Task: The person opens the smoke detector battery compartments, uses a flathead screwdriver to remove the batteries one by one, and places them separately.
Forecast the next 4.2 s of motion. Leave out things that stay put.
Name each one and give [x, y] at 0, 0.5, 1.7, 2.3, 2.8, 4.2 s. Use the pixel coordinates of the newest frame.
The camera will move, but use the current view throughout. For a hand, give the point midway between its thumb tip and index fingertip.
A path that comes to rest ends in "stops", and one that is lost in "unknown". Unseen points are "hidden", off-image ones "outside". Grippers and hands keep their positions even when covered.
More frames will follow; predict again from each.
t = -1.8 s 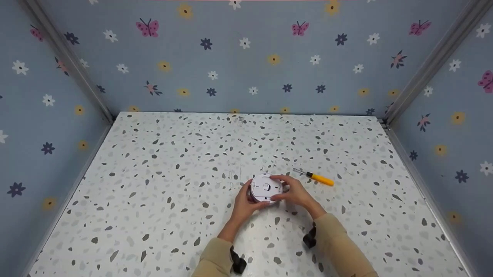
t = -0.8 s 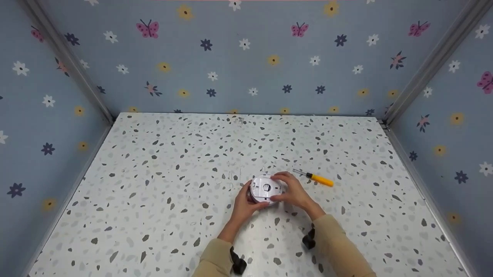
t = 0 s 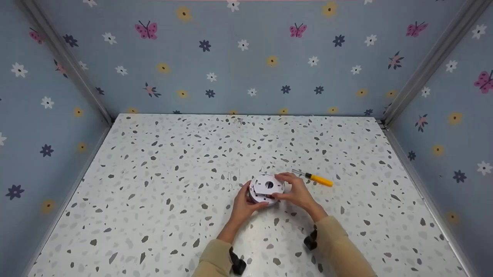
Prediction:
white mounting plate cover: [269, 185] [278, 185] [297, 184] [294, 184] stops
right hand: [268, 181] [277, 182] [294, 181] [293, 181] [293, 181] [313, 174]

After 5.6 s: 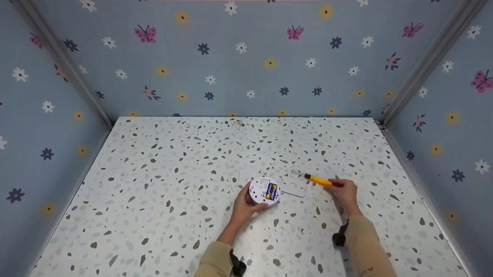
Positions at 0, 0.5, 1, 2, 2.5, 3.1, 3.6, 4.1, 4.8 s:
yellow-handled screwdriver: [314, 179] [314, 179] [315, 179] [318, 177] [314, 182] [307, 187] [302, 188] [300, 188] [296, 186]
right hand: [321, 179] [320, 179] [321, 177] [327, 172] [325, 177] [319, 180] [311, 181] [307, 180] [300, 177]

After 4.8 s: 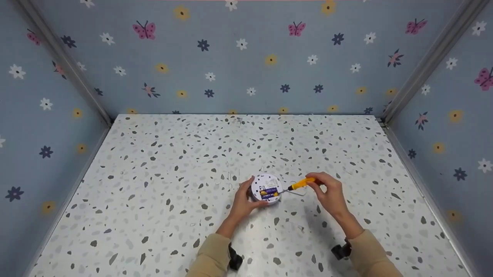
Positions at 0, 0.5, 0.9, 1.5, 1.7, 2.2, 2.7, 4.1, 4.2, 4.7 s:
right hand: [301, 176] [295, 175] [291, 172] [289, 170] [289, 170] [290, 168] [295, 168] [307, 170] [306, 170] [301, 172]

